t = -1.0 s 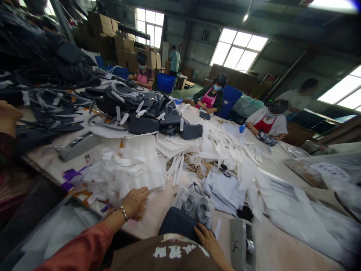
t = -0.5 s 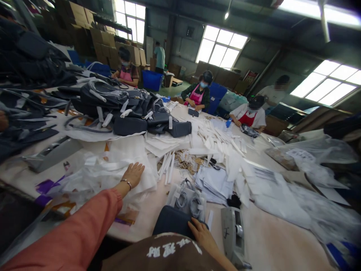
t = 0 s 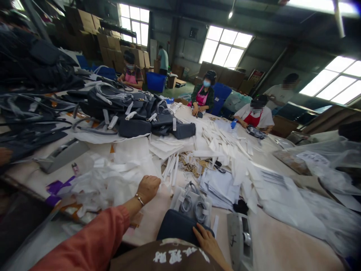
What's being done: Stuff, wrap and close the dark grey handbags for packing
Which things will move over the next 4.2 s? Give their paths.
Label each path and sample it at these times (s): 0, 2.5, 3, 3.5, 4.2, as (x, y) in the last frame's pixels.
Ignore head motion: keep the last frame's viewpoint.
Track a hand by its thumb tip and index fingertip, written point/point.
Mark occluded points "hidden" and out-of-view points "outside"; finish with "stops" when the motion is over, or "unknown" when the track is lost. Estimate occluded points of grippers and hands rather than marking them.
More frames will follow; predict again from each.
long translucent wrapping strip: hidden (160, 213) (169, 209) (207, 214) (221, 227)
left hand: (159, 183)/(159, 185) (118, 184)/(123, 176) (118, 184)/(123, 174) (121, 181)/(124, 173) (214, 255)/(222, 218)
right hand: (196, 246)/(193, 229) (198, 247)/(196, 237) (228, 241)/(225, 246) (291, 268)/(289, 263) (241, 230)/(237, 228)

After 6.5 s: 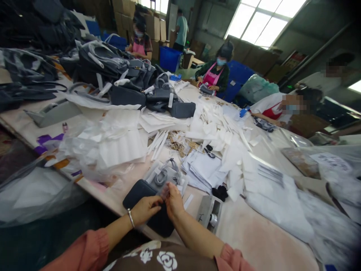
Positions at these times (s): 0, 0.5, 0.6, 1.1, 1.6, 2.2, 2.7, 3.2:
long translucent wrapping strip: (164, 193) (169, 180) (168, 180) (168, 176) (168, 178) (166, 174) (165, 178) (165, 177)
left hand: (160, 207)/(162, 206) (163, 198)/(167, 198) (161, 200)/(166, 197) (155, 203)/(164, 197) (152, 208)/(161, 197) (154, 210)/(161, 198) (152, 211)/(161, 199) (147, 212)/(147, 202)
right hand: (171, 184)/(167, 185) (177, 166)/(174, 170) (177, 164)/(174, 169) (178, 160)/(177, 163) (180, 158)/(180, 159) (159, 201)/(156, 188) (157, 210)/(152, 196) (156, 212)/(151, 199)

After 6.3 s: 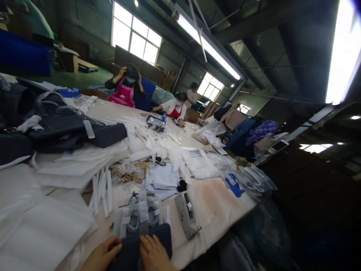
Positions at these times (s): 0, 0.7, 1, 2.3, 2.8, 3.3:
dark grey handbag with wrapped straps: (141, 235) (141, 239) (144, 229) (145, 226) (147, 226) hidden
long translucent wrapping strip: (144, 215) (146, 222) (147, 215) (160, 200) (189, 212) (192, 212)
left hand: (122, 244)/(122, 248) (137, 207)/(132, 201) (140, 202)/(135, 203) (141, 202)/(140, 200) (142, 201)/(139, 201) unknown
right hand: (137, 270)/(138, 243) (147, 259)/(142, 246) (151, 244)/(146, 241) (165, 194)/(165, 197) (195, 207)/(194, 209) (196, 216)/(191, 213)

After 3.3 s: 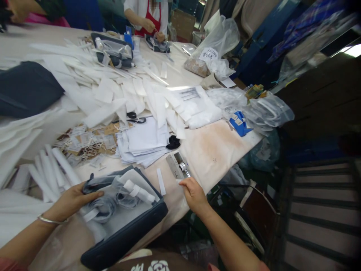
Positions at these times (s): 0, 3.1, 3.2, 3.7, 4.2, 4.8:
dark grey handbag with wrapped straps: hidden (98, 242) (97, 242) (143, 233) (142, 213) (141, 206)
right hand: (186, 187)/(180, 184) (155, 243)/(156, 223) (147, 252)/(146, 228) (160, 244)/(163, 229) unknown

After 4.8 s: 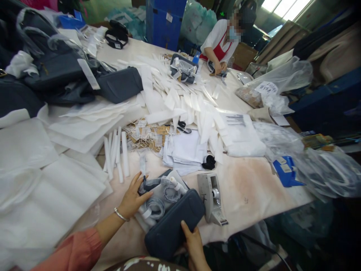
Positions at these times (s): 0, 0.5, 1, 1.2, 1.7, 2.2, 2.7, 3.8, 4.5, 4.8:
left hand: (150, 190)/(146, 176) (151, 184)/(148, 173) (150, 187)/(150, 183) (150, 183)/(152, 181) (157, 177)/(156, 178) (156, 182)/(156, 183) (152, 187)/(156, 183) (156, 178)/(155, 179) (156, 186)/(155, 187) (154, 187)/(152, 189)

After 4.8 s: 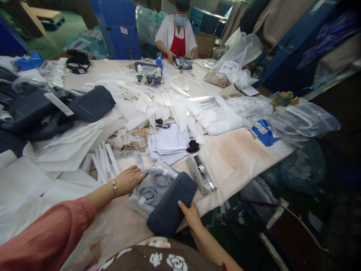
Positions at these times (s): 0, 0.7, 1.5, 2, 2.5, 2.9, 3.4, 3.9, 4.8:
dark grey handbag with wrapped straps: (166, 196) (165, 195) (164, 197) (165, 198) (154, 206) (155, 204) (157, 199) (160, 199) (157, 204)
long translucent wrapping strip: hidden hidden hidden hidden hidden hidden hidden (182, 216) (180, 243)
left hand: (141, 179)/(141, 182) (130, 167)/(133, 169) (143, 198)/(145, 184) (156, 193)/(154, 183) (149, 192)/(149, 188) (149, 197)/(154, 192) (159, 198)/(163, 191) stops
right hand: (181, 202)/(183, 200) (181, 202)/(184, 201) (180, 202)/(182, 201) (179, 202)/(182, 200) (166, 211)/(169, 213) (167, 209)/(169, 209) (181, 206)/(185, 210) (188, 222)/(190, 219) (178, 242)/(186, 246)

